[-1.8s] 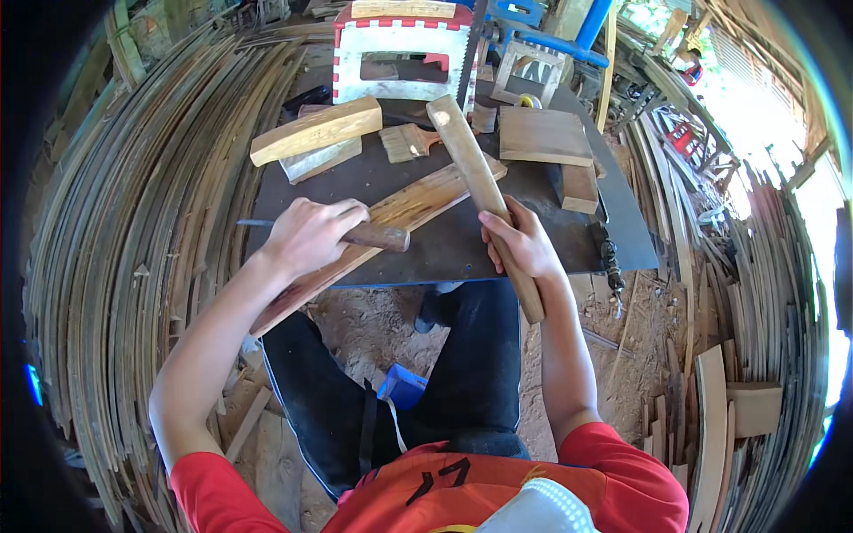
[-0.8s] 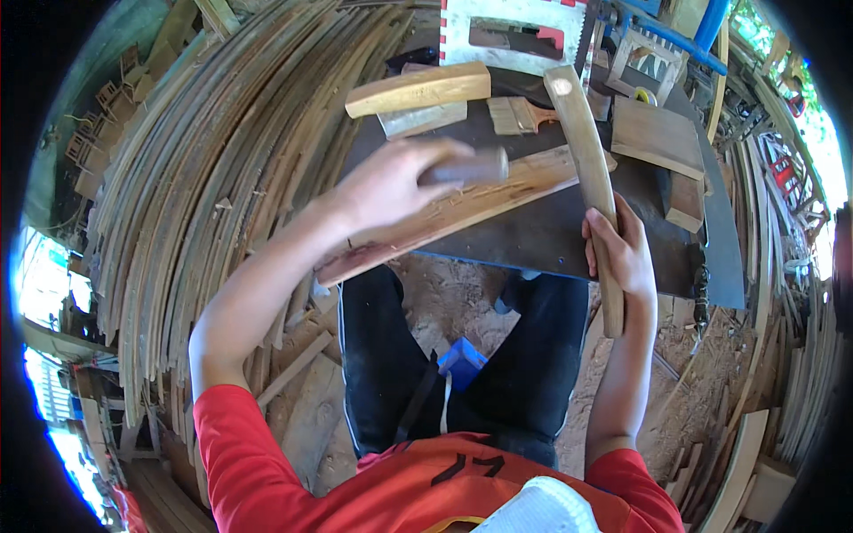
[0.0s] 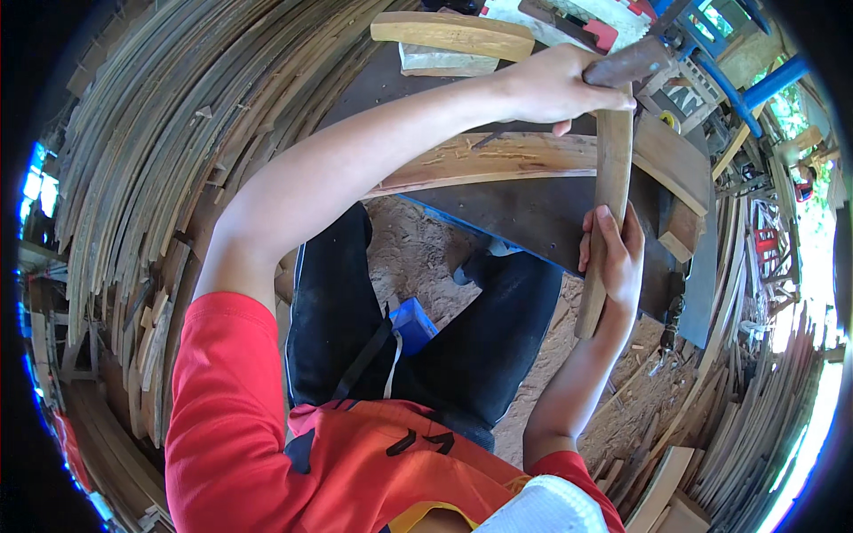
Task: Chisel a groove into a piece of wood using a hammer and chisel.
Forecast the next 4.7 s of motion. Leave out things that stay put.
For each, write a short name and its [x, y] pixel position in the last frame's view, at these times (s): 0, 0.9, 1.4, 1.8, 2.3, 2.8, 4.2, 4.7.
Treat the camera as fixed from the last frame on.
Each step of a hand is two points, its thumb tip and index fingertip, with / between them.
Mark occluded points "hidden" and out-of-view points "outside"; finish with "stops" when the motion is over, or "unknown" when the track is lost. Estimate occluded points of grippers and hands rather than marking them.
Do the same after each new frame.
wooden-handled chisel: [580, 83] [592, 123] [581, 115] [582, 131] [576, 139] [570, 142] [578, 144] [587, 156]
long wooden stick mallet: [610, 200] [620, 198] [679, 236] [707, 239] [697, 243] [676, 242] [661, 243] [668, 247]
left hand: [638, 110]/[604, 116] [634, 154]/[593, 144] [619, 136]/[587, 136] [624, 152]/[608, 148] [621, 158]/[588, 156] [620, 165]/[585, 161] [628, 161]/[591, 160] [635, 185]/[591, 177]
right hand: [602, 204]/[598, 206] [615, 209]/[607, 213] [683, 251]/[664, 258] [706, 246]/[684, 258] [698, 250]/[674, 265] [686, 255]/[662, 280] [669, 258]/[647, 262] [678, 265]/[655, 266]

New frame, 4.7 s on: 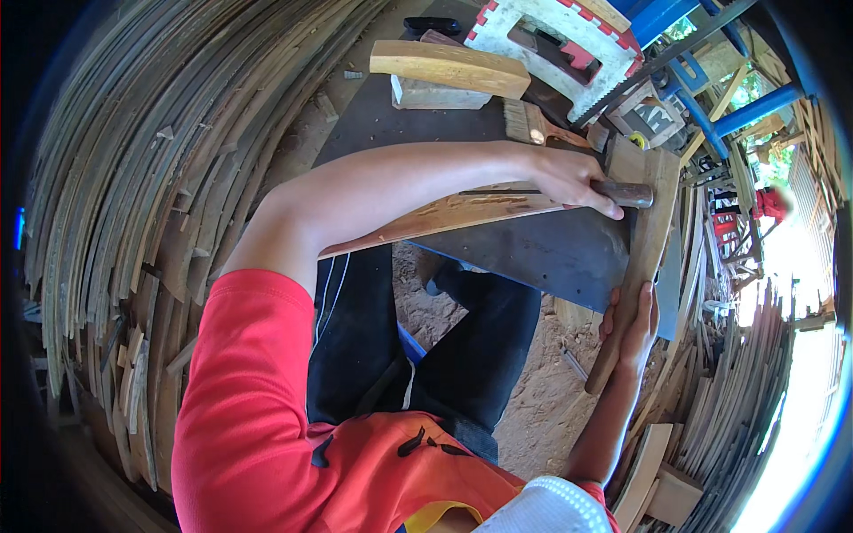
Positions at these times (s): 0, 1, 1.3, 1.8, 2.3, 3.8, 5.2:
wooden-handled chisel: [573, 192] [575, 189] [571, 190] [548, 175] [561, 122] [426, 148] [433, 147]
long wooden stick mallet: [642, 266] [663, 309] [670, 307] [653, 295] [620, 228] [587, 211] [584, 208]
left hand: [617, 220]/[576, 210] [608, 225]/[574, 210] [606, 221]/[570, 206] [598, 204]/[556, 195] [608, 154]/[575, 144] [440, 183]/[432, 166] [448, 176]/[444, 161]
right hand: [652, 283]/[630, 283] [666, 337]/[636, 342] [677, 336]/[650, 334] [660, 314]/[635, 321] [629, 233]/[606, 236] [587, 216]/[574, 216] [587, 219]/[575, 215]

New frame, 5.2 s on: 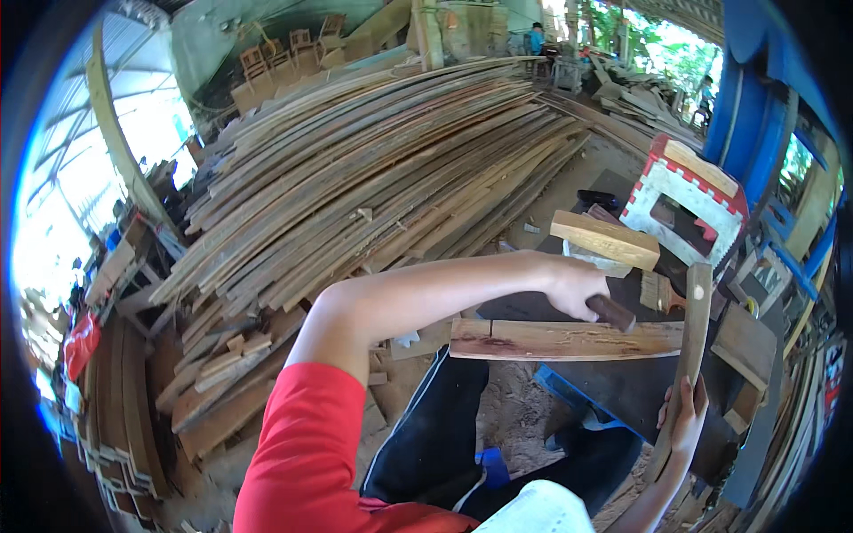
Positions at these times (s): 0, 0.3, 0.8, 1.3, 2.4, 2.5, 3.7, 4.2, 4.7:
wooden-handled chisel: [586, 298] [378, 152] [602, 293] [510, 315] [543, 276] [557, 263] [548, 257] [539, 268] [522, 269]
left hand: [591, 321]/[591, 311] [414, 188]/[411, 169] [603, 328]/[596, 295] [515, 335]/[517, 319] [548, 304]/[540, 295] [563, 285]/[552, 283] [571, 233]/[562, 259] [553, 242]/[538, 269] [534, 245]/[530, 275]

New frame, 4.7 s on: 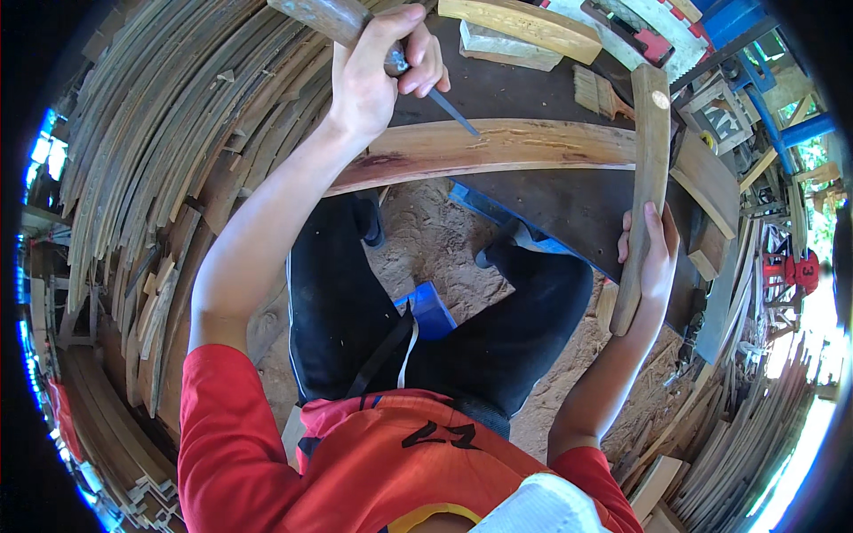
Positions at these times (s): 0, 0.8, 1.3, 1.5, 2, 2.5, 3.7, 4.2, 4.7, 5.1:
wooden-handled chisel: [386, 53] [368, 93] [438, 98] [405, 58] [387, 64] [367, 89] [517, 63] [453, 131] [464, 124] [475, 128]
long wooden stick mallet: [649, 196] [662, 155] outside outside outside [574, 2] [610, 137] [610, 134] [596, 124] [595, 117]
left hand: [399, 14]/[402, 60] [431, 85]/[413, 113] [445, 56]/[434, 81] [445, 58]/[437, 82] [436, 69]/[430, 89] [416, 80]/[406, 108] outside/[475, 14] [436, 132]/[499, 134] [450, 117]/[491, 122] [462, 136]/[503, 136]
right hand: [652, 201]/[638, 200] [662, 198]/[674, 172] unknown

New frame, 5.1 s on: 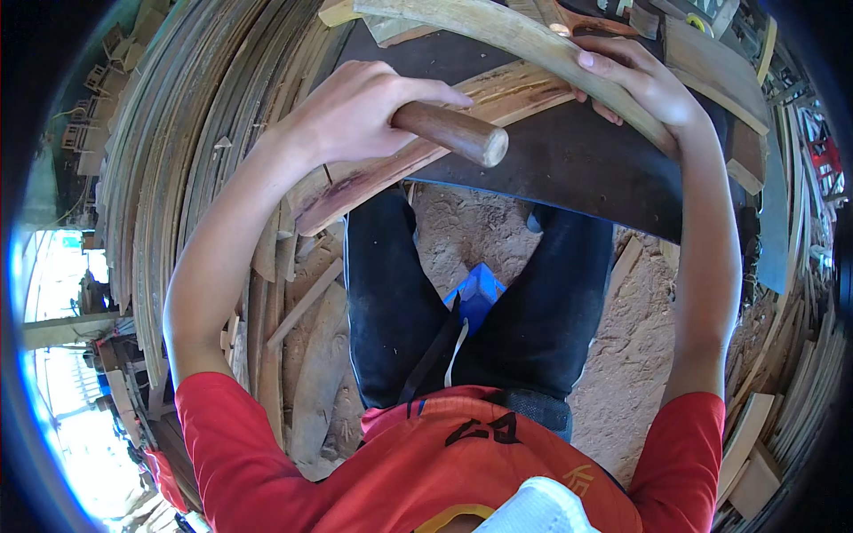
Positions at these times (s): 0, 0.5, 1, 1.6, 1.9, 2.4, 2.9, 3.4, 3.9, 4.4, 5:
wooden-handled chisel: [411, 117] [409, 124] [370, 31] [356, 77] [412, 72] outside outside outside outside outside outside
long wooden stick mallet: [540, 44] [544, 49] [551, 53] [568, 58] [575, 56] [601, 51] outside hidden hidden hidden [801, 105]
left hand: [403, 130]/[442, 111] [396, 134]/[425, 120] outside outside outside outside outside outside outside outside/[569, 5] outside/[612, 6]
right hand: [577, 60]/[570, 44] [576, 61]/[572, 47] [579, 61]/[572, 46] [580, 57]/[565, 45] [584, 49]/[569, 61] [607, 27]/[587, 46] [690, 13]/[644, 3] unknown

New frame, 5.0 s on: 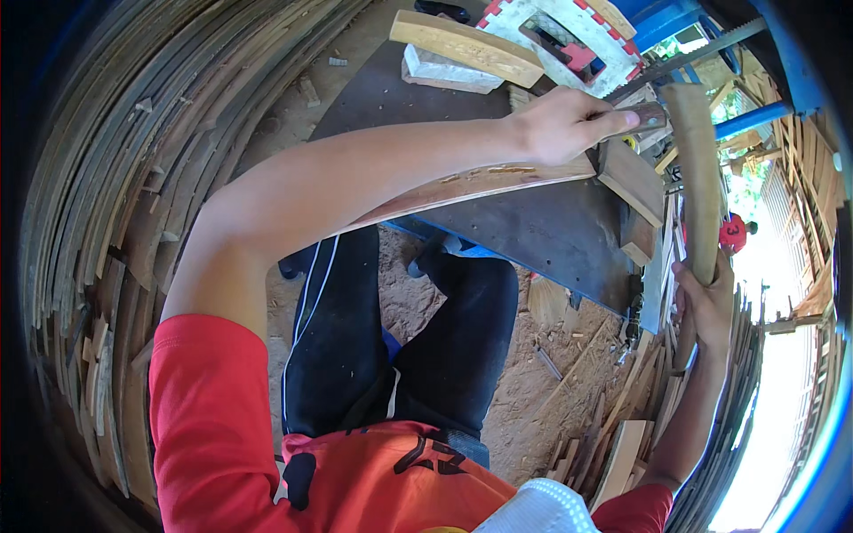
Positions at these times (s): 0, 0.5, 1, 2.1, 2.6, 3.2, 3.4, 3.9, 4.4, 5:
wooden-handled chisel: [600, 131] [582, 129] [590, 138] [575, 147] [575, 145] [560, 157] [554, 150] [554, 58] [399, 143] [380, 182]
long wooden stick mallet: [702, 220] [703, 225] [717, 236] [677, 228] [681, 243] [683, 244] [646, 235] [620, 173] [552, 123] [557, 127]
left hand: [637, 123]/[609, 139] [628, 130]/[608, 128] [629, 137]/[601, 141] [615, 141]/[589, 149] [615, 140]/[578, 151] [596, 149]/[578, 155] [590, 148]/[579, 157] [611, 28]/[571, 69] [421, 165]/[434, 144] [377, 182]/[418, 173]
right hand: [684, 259]/[694, 247] [680, 246]/[689, 237] [689, 254]/[694, 250] [661, 251]/[667, 245] [654, 259]/[659, 247] [650, 259]/[656, 252] [633, 270]/[640, 254] [597, 188]/[600, 188] [541, 147]/[537, 133] [549, 146]/[546, 144]

